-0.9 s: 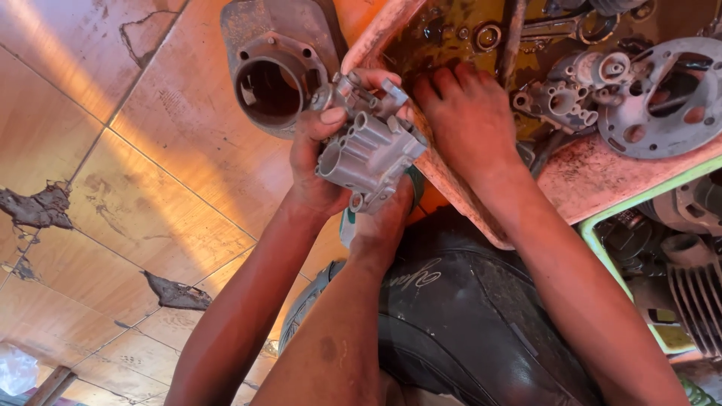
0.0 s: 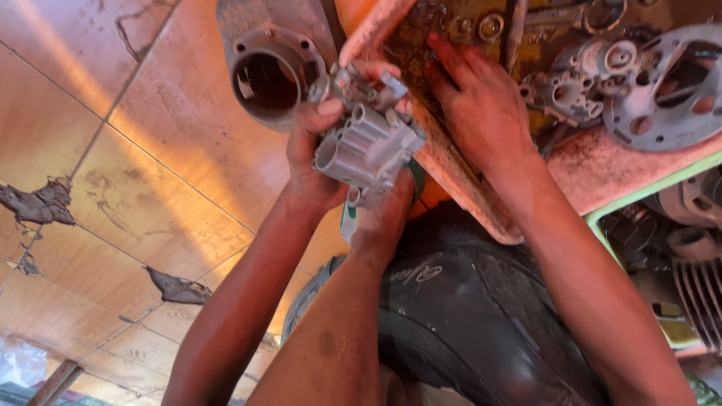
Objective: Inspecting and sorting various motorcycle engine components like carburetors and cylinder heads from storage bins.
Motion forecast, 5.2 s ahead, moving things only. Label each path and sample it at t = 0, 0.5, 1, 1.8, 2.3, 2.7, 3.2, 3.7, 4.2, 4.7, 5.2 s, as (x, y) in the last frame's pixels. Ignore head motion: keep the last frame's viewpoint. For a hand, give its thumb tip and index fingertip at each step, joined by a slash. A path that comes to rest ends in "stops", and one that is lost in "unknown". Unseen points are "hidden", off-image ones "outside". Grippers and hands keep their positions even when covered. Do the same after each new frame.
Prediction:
grey metal carburetor body: (363, 143) (364, 139) (363, 136) (364, 136) (364, 133) (365, 134) (365, 138) (365, 139) (380, 135) (393, 130) (406, 125)
left hand: (334, 111)/(391, 78) (334, 106)/(392, 76) (331, 102)/(383, 72) (334, 103)/(392, 73) (332, 100)/(389, 69) (332, 100)/(389, 69) (332, 103)/(387, 72) (336, 108)/(393, 74) (336, 130)/(373, 120) (332, 220)/(347, 215) (360, 100)/(371, 107)
right hand: (437, 85)/(434, 61) (430, 94)/(430, 81) (437, 82)/(441, 69) (503, 67)/(497, 57) (469, 73)/(449, 19) (457, 58)/(447, 30) (467, 60)/(450, 55) (466, 92)/(453, 77) (456, 123)/(454, 107) (414, 201)/(410, 195) (452, 97)/(451, 94)

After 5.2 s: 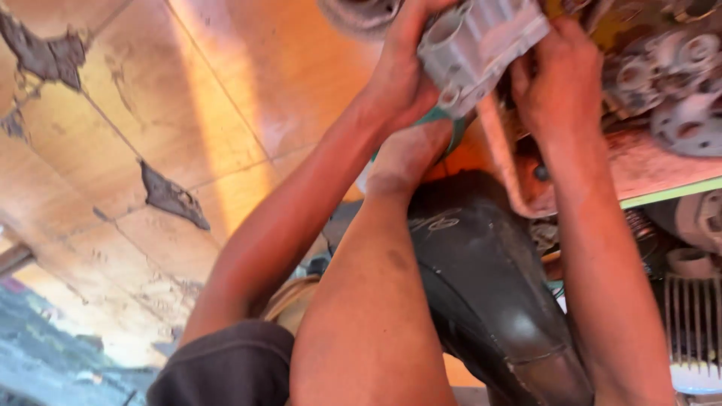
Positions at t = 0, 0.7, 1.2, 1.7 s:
grey metal carburetor body: (483, 43) (532, 45) (524, 71) (530, 82)
left hand: outside/(454, 13) (518, 16)/outside (516, 48)/(533, 9) (526, 65)/(526, 55)
right hand: (519, 51)/(519, 47) outside (634, 18)/(653, 16) (690, 109)/(681, 92)

